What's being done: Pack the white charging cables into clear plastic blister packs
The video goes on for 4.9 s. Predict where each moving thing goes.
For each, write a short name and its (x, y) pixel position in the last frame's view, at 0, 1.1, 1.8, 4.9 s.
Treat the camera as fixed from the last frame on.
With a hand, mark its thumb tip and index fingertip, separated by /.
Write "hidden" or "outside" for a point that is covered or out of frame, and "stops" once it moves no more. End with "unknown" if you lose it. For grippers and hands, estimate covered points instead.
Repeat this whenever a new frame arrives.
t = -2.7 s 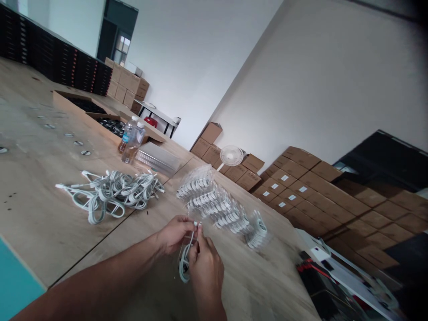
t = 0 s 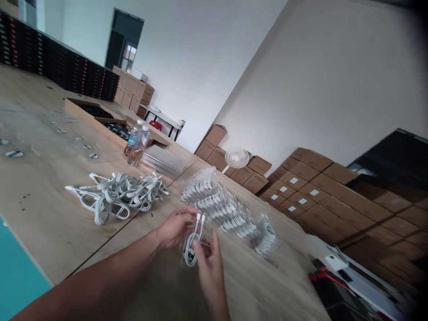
white charging cable: (193, 244) (194, 233) (195, 236) hidden
clear plastic blister pack: (193, 239) (194, 230) (195, 232) hidden
left hand: (199, 221)/(201, 214) (194, 210)/(190, 206) (207, 228)/(199, 210) unknown
right hand: (198, 240)/(211, 227) (187, 245)/(209, 225) (189, 244)/(207, 223) (229, 250)/(230, 258)

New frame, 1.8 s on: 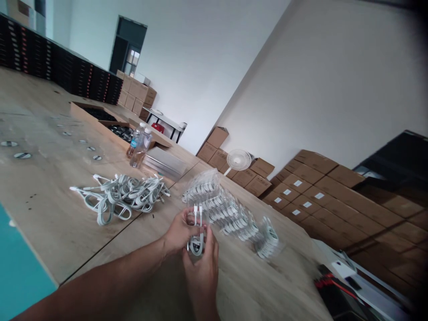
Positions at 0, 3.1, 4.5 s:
white charging cable: hidden (219, 252) (216, 260)
right hand: (189, 246)/(208, 225) (229, 252)/(231, 261) (227, 249)/(224, 249)

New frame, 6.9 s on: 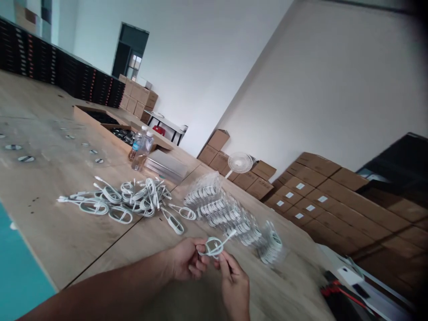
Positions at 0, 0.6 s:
left hand: (209, 239)/(198, 249) (212, 240)/(205, 260)

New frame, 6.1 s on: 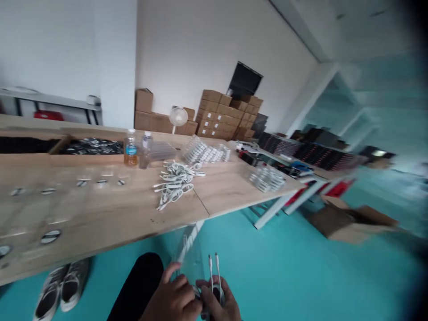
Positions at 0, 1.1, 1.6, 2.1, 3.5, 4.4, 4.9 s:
white charging cable: (215, 287) outside outside outside outside outside outside
clear plastic blister pack: (189, 263) outside outside outside outside outside outside
left hand: (193, 308)/(201, 311) (197, 300)/(193, 303) (196, 309)/(194, 300) (191, 297)/(184, 303) (205, 290)/(200, 294) (204, 284)/(196, 288) (207, 302)/(199, 308)
right hand: (204, 283)/(208, 283) (195, 313)/outside outside (186, 320)/outside (203, 314)/(197, 319) outside/(201, 318) outside/(198, 308)

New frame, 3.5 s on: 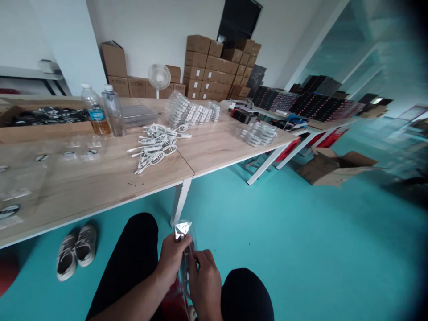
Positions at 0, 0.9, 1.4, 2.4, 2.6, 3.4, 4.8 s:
white charging cable: (187, 270) (186, 265) (184, 274) (189, 254) (190, 256) (196, 223) (204, 154)
clear plastic blister pack: (185, 262) (185, 258) (185, 266) (188, 251) (189, 249) (196, 218) (204, 154)
left hand: (193, 235)/(190, 238) (191, 230)/(185, 235) (195, 244)/(189, 249) (192, 241)/(189, 225) (192, 248)/(191, 227) (186, 208)/(183, 190) (211, 231)/(205, 226)
right hand: (193, 252)/(189, 257) (192, 264)/(191, 256) (189, 260)/(188, 249) (191, 265)/(187, 258) (191, 264)/(189, 262) unknown

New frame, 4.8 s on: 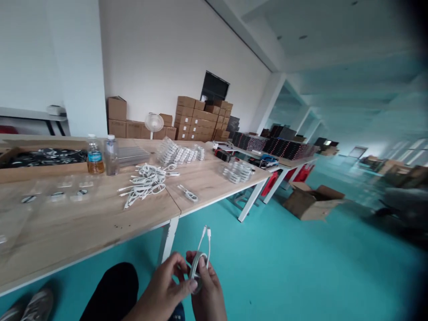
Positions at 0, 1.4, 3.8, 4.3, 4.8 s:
white charging cable: (199, 263) (185, 274) (184, 265) (194, 305) (192, 319)
clear plastic blister pack: hidden hidden (161, 256) (173, 296) (167, 299)
left hand: (193, 276)/(188, 271) (175, 266)/(167, 291) (173, 287)/(176, 305) (171, 267)/(168, 259) (169, 282)/(165, 268)
right hand: (202, 257)/(193, 255) (188, 274)/(183, 292) (175, 264)/(176, 265) (191, 285)/(189, 295) (188, 291)/(185, 307)

